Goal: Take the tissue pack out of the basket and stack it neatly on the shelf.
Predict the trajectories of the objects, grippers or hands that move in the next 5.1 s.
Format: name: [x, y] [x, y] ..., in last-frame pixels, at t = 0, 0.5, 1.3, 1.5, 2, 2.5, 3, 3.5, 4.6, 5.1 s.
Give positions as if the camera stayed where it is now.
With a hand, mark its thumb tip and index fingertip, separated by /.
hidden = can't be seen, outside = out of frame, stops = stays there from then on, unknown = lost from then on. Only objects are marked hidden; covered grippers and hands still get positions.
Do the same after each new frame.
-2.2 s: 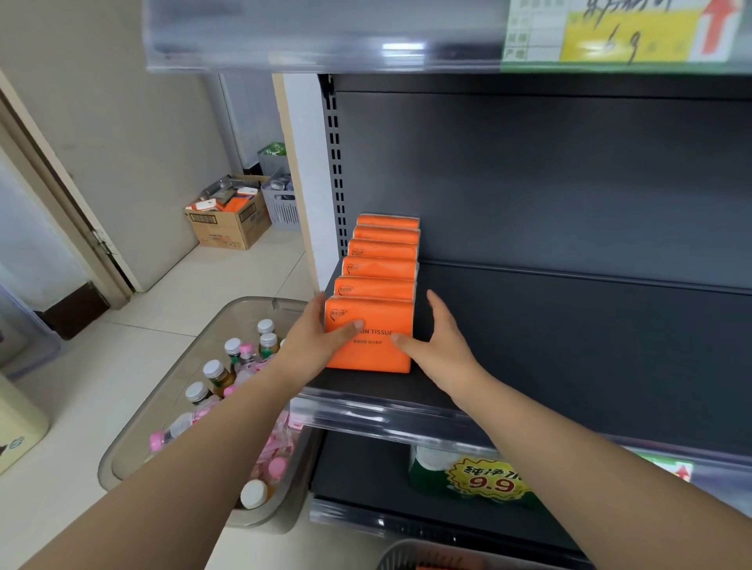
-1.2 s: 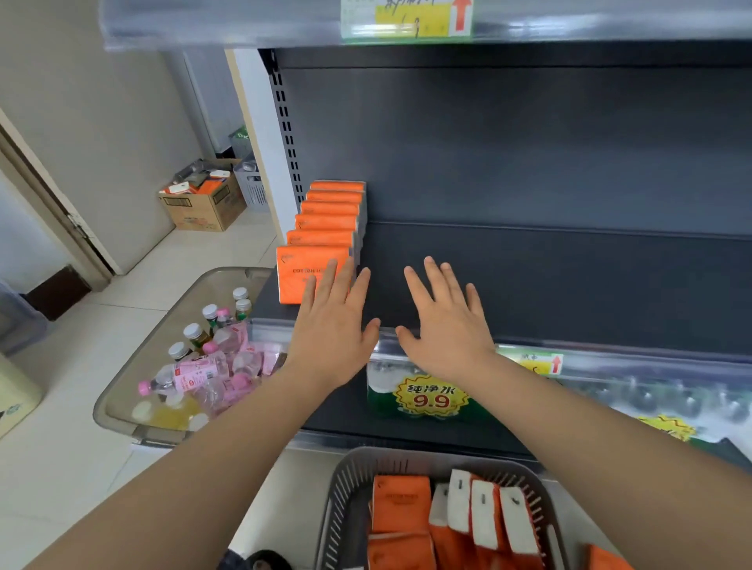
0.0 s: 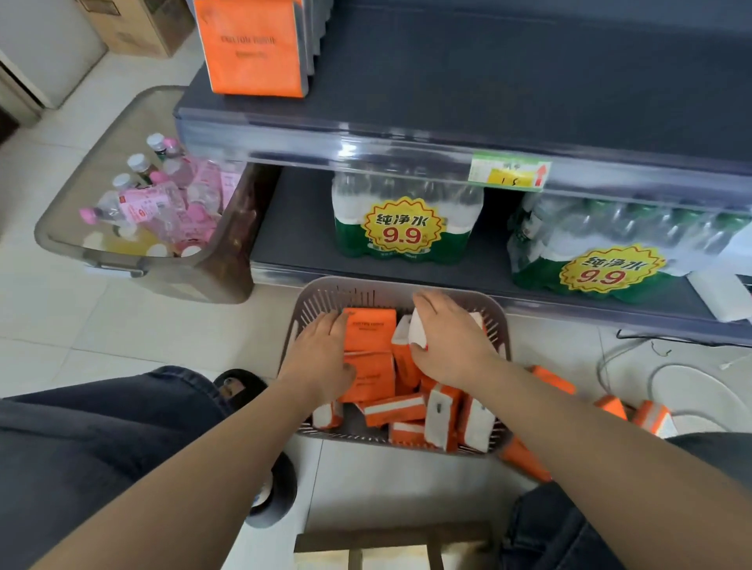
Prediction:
orange tissue pack: [370, 376] [370, 376] [366, 374] [364, 375] [361, 373] [359, 367] [363, 352] [362, 294] [396, 90] outside
orange tissue pack: [369, 330] [369, 330] [367, 335] [367, 337] [366, 337] [364, 332] [371, 314] [379, 259] [411, 13] outside
left hand: [355, 362]/[346, 307] [349, 369]/[337, 338] [350, 372]/[348, 359] [350, 372]/[348, 360] [350, 361]/[345, 358] [347, 346]/[336, 350] [355, 326]/[347, 334] [341, 263]/[338, 272] [348, 8]/[334, 42] outside
right hand: [410, 340]/[413, 286] [389, 334]/[389, 322] [386, 322]/[385, 323] [383, 324]/[382, 327] [380, 327]/[384, 327] [367, 324]/[381, 325] [376, 305]/[389, 312] [395, 275]/[404, 279] [430, 53]/[431, 69] outside

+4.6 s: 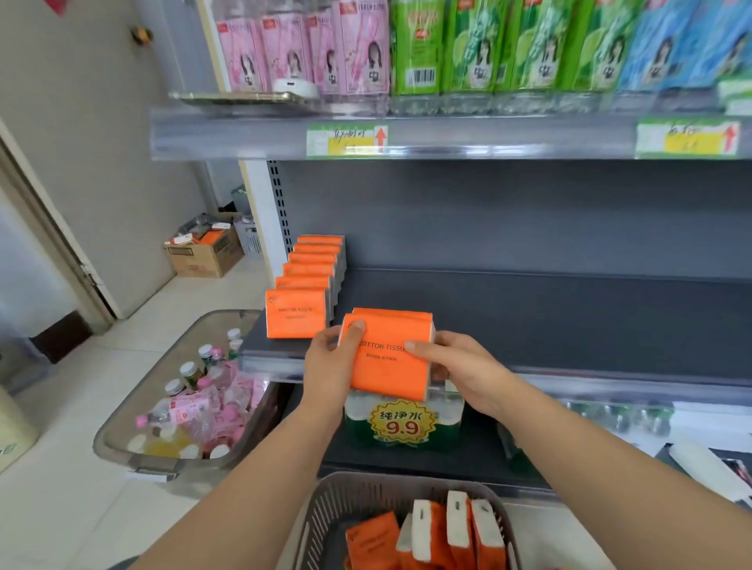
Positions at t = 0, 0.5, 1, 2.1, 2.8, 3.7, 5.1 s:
orange tissue pack: [387, 356] [388, 292] [390, 275] [388, 269] stops
orange tissue pack: [392, 313] [391, 254] [390, 243] stops
left hand: [358, 320]/[350, 326] [375, 264]/[375, 269] [379, 251]/[375, 254] [377, 250]/[371, 244] [379, 249]/[370, 245] [390, 255]/[381, 232] [389, 449]/[374, 399]
right hand: [403, 344]/[406, 339] [404, 275]/[406, 274] [401, 258]/[403, 252] [396, 254]/[407, 241] [395, 249]/[410, 238] [401, 258]/[411, 234] [420, 431]/[431, 378]

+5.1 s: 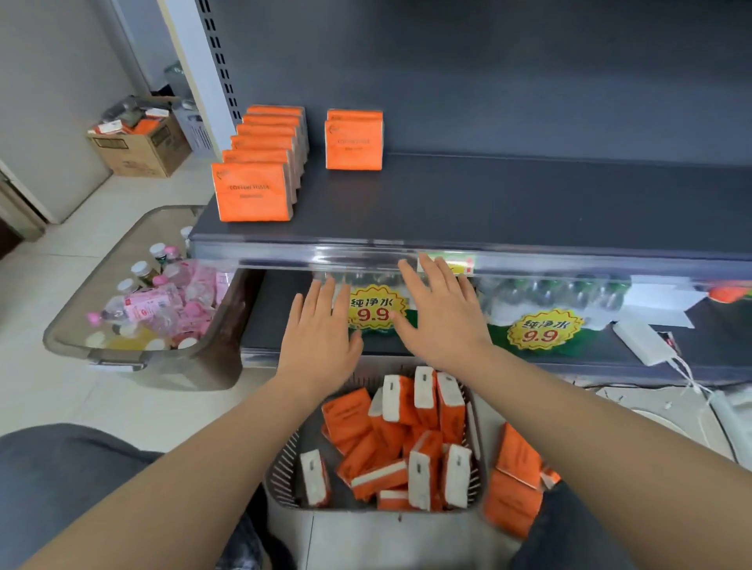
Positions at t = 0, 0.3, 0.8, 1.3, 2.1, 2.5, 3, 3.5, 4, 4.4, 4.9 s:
orange tissue pack: [378, 477] [378, 477] [378, 477] [378, 477] [385, 470] [373, 454] [356, 441] [342, 389] [329, 346] [325, 318] [312, 276]
orange tissue pack: [424, 470] [424, 470] [424, 470] [424, 470] [405, 464] [396, 439] [393, 420] [382, 384] [378, 361] [375, 332] [355, 283]
left hand: [360, 325]/[344, 279] [366, 375]/[349, 329] [371, 443]/[357, 412] [371, 485]/[359, 456] [365, 483]/[365, 468] [357, 466]/[356, 461] [341, 447]/[339, 446] [330, 398]/[329, 397] [330, 323]/[321, 331] [336, 282]/[334, 297] [353, 279]/[340, 261]
right hand: [392, 305]/[404, 254] [391, 363]/[398, 312] [404, 436]/[394, 392] [413, 487]/[388, 448] [414, 475]/[393, 459] [405, 450]/[394, 432] [394, 413]/[401, 400] [390, 364]/[400, 365] [391, 350]/[383, 325] [361, 310]/[359, 292] [334, 261]/[339, 239]

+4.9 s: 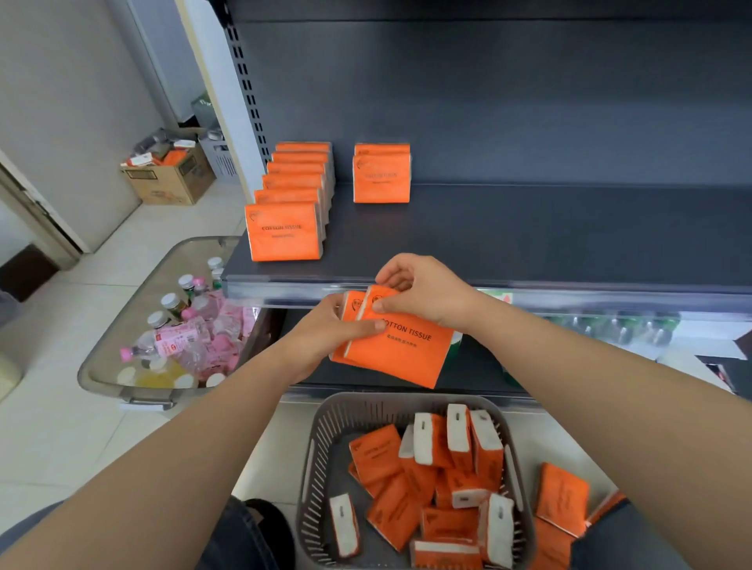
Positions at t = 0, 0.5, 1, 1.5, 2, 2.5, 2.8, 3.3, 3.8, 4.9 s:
orange tissue pack: [349, 323] [334, 269] [350, 211] [355, 184] [383, 164] [381, 169] stops
orange tissue pack: [399, 337] [388, 259] [399, 210] [395, 194] [383, 189] [382, 202] stops
left hand: [391, 326]/[375, 303] [369, 254]/[358, 242] [384, 199]/[369, 201] [382, 177]/[373, 178] [366, 179]/[361, 173] [368, 189]/[362, 171] [374, 192]/[366, 171] [372, 201]/[367, 179] [368, 184]/[345, 168] [407, 213]/[395, 171]
right hand: [371, 307]/[375, 283] [403, 240]/[431, 210] [416, 199]/[412, 204] [408, 184]/[408, 189] [395, 177]/[400, 169] [391, 195]/[403, 180] [391, 196]/[405, 181] [391, 200]/[406, 185] [396, 190]/[410, 170] [418, 220]/[429, 168]

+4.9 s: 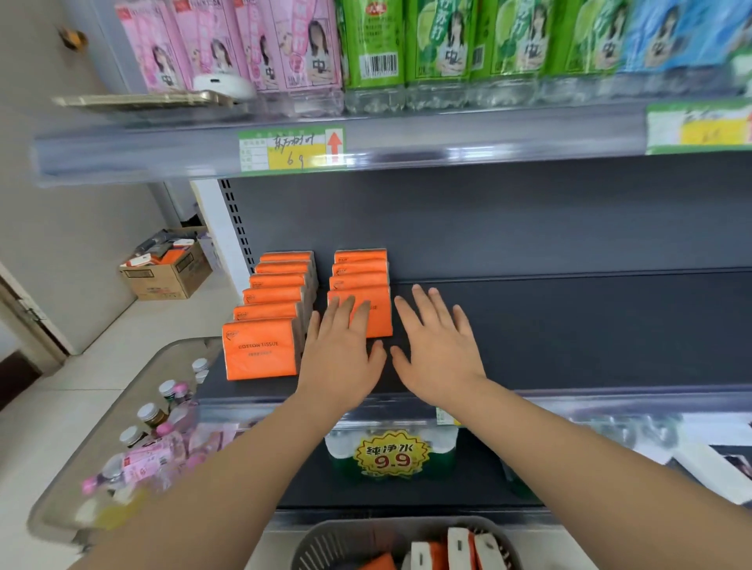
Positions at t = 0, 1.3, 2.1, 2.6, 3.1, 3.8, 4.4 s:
orange tissue pack: [427, 556] [427, 556] [427, 556] outside outside [397, 566] [376, 534]
orange tissue pack: [459, 549] [459, 549] [459, 549] outside outside outside [457, 552]
left hand: [380, 335]/[366, 292] outside/[388, 526] outside outside outside outside [362, 552]/[362, 547]
right hand: [391, 341]/[399, 289] outside/[422, 521] outside/[439, 550] outside/[432, 553] [467, 568]/[440, 558] [459, 558]/[443, 541] [463, 525]/[458, 516]

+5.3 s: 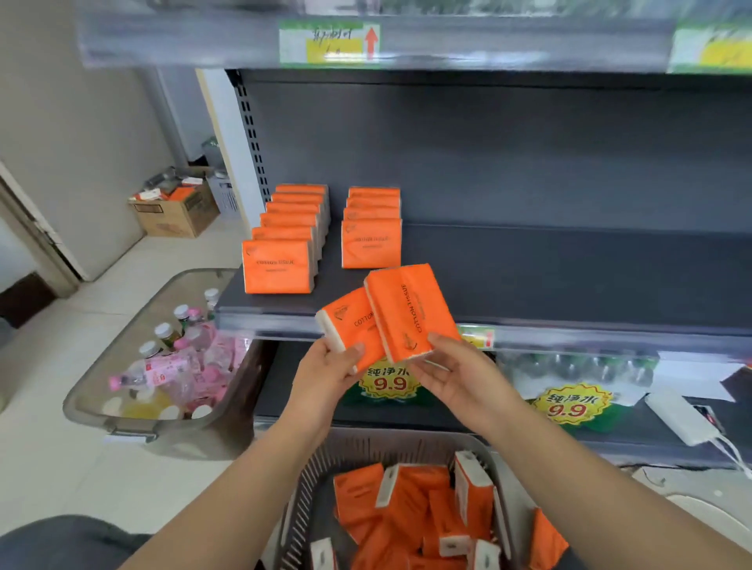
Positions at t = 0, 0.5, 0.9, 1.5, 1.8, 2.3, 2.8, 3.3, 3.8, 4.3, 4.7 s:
orange tissue pack: [353, 329] [358, 280] [335, 249] [337, 236] [367, 227] [367, 235] stops
orange tissue pack: [411, 311] [416, 279] [392, 250] [381, 252] [378, 258] [369, 273] stops
left hand: [365, 344]/[360, 334] [375, 298]/[379, 293] [378, 252]/[373, 249] [368, 240]/[341, 235] [369, 243]/[360, 234] [361, 259]/[351, 239] [362, 261]/[349, 241] [357, 244]/[342, 223] [360, 260]/[353, 218] [368, 305]/[360, 255] [372, 370]/[365, 317]
right hand: [425, 337]/[421, 334] [400, 295]/[388, 308] [364, 264]/[357, 278] [396, 235]/[390, 237] [394, 243]/[395, 241] [377, 265]/[386, 244] [376, 266]/[393, 245] [388, 249]/[403, 220] [394, 256]/[404, 219] [390, 304]/[404, 251] [396, 365]/[405, 307]

